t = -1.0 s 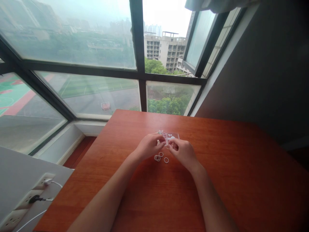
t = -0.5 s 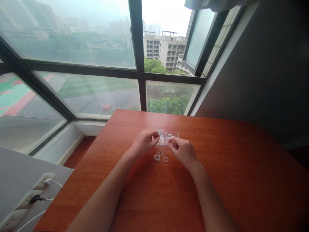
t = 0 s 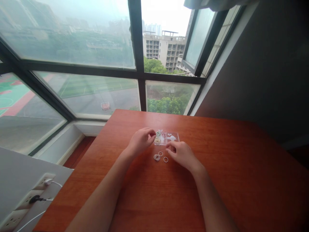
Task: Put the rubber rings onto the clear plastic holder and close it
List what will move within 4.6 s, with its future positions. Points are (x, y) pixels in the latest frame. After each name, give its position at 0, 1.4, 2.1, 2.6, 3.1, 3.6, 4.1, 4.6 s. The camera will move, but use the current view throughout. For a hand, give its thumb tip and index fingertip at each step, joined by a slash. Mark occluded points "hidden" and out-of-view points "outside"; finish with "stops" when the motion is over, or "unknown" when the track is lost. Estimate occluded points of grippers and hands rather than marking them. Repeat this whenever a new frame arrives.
small pale rubber ring: (166, 159) (162, 138) hidden hidden hidden hidden hidden hidden
small pale rubber ring: (160, 153) (160, 153) (161, 154) (167, 146) (167, 142) hidden hidden hidden
small pale rubber ring: hidden hidden hidden hidden (168, 150) (168, 150) (169, 151) (167, 142)
left hand: (154, 137)/(155, 138) (162, 140)/(164, 140) (157, 137)/(159, 136) (160, 139)/(162, 139) (166, 142)/(166, 144) (162, 140)/(163, 140) (159, 138)/(162, 138) (163, 140)/(165, 141)
right hand: (169, 150)/(167, 150) (169, 144)/(168, 144) (161, 155)/(161, 157) (168, 147)/(167, 147) (168, 142)/(169, 143) (171, 149)/(171, 148) (171, 149)/(170, 150) (169, 144)/(170, 145)

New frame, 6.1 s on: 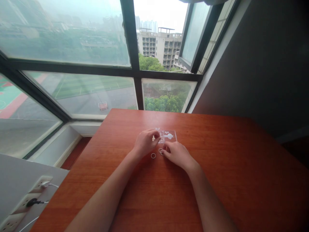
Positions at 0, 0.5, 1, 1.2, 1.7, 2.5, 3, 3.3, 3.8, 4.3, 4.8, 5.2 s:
small pale rubber ring: (162, 152) (163, 152) (165, 138) (165, 139) (158, 137) hidden hidden hidden hidden hidden hidden hidden
small pale rubber ring: (161, 150) (161, 150) (161, 150) (161, 150) (161, 150) (161, 151) (164, 137) (164, 137) (163, 138) (157, 137) hidden hidden
left hand: (159, 138)/(158, 139) (158, 137)/(160, 136) (163, 138)/(163, 140) (166, 141)/(165, 143) (160, 138)/(161, 139) (156, 135)/(157, 135) (162, 137)/(163, 138) (163, 139)/(163, 140) (162, 140)/(163, 141) (158, 137)/(159, 137) (153, 133)/(154, 133) (153, 133)/(155, 134)
right hand: (163, 150)/(165, 153) (164, 151)/(166, 154) (166, 141)/(166, 142) (166, 141)/(167, 141) (168, 143)/(167, 143) (163, 151)/(164, 151) (167, 139)/(167, 140) (167, 139)/(167, 139) (167, 139)/(167, 139) (167, 140)/(167, 139) (155, 155)/(154, 154) (160, 152)/(160, 152)

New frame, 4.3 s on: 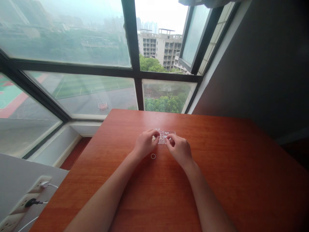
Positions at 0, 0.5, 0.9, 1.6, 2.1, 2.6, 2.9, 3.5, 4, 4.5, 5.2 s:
clear plastic hinged box: (164, 137) (164, 137) (164, 137) (164, 137) (164, 137) (164, 137) (164, 137) (163, 137) (161, 136) (157, 136) (159, 136)
small pale rubber ring: (153, 156) (153, 156) (158, 154) (164, 140) (157, 137) hidden hidden hidden hidden hidden hidden
left hand: (158, 138)/(159, 138) (153, 133)/(154, 133) (154, 134)/(155, 134) (163, 141)/(163, 142) (158, 137)/(159, 138) (159, 138)/(160, 139) (155, 133)/(154, 132) (158, 145)/(155, 127) (157, 144)/(155, 129) (158, 144)/(155, 127) (160, 146)/(158, 129)
right hand: (167, 140)/(167, 140) (155, 155)/(154, 155) (160, 152)/(160, 153) (167, 140)/(166, 140) (173, 139)/(172, 138) (171, 140)/(170, 139) (175, 139)/(173, 136) (173, 139)/(175, 135) (167, 142)/(172, 127) (162, 147)/(159, 136) (164, 143)/(162, 135)

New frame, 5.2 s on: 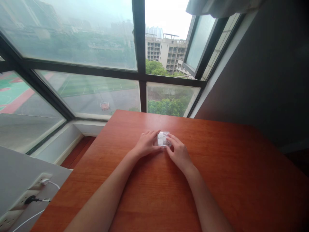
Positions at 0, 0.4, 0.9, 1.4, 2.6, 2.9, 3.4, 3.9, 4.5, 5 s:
clear plastic hinged box: (164, 139) (164, 139) (164, 140) (164, 140) (164, 139) (194, 134) (197, 135) stops
left hand: (163, 148)/(161, 131) (163, 147)/(161, 131) (162, 147)/(161, 132) (162, 148)/(161, 133) (162, 139)/(160, 133) (162, 140)/(161, 137) (161, 141)/(161, 139) (163, 146)/(165, 135) (163, 146)/(167, 142) (161, 145)/(165, 143)
right hand: (167, 146)/(165, 138) (168, 145)/(166, 138) (172, 142)/(168, 135) (171, 143)/(168, 136) (163, 146)/(167, 139) (191, 138)/(197, 133) (196, 139)/(201, 134) (166, 141)/(164, 137) (165, 142)/(162, 143) (164, 143)/(160, 145)

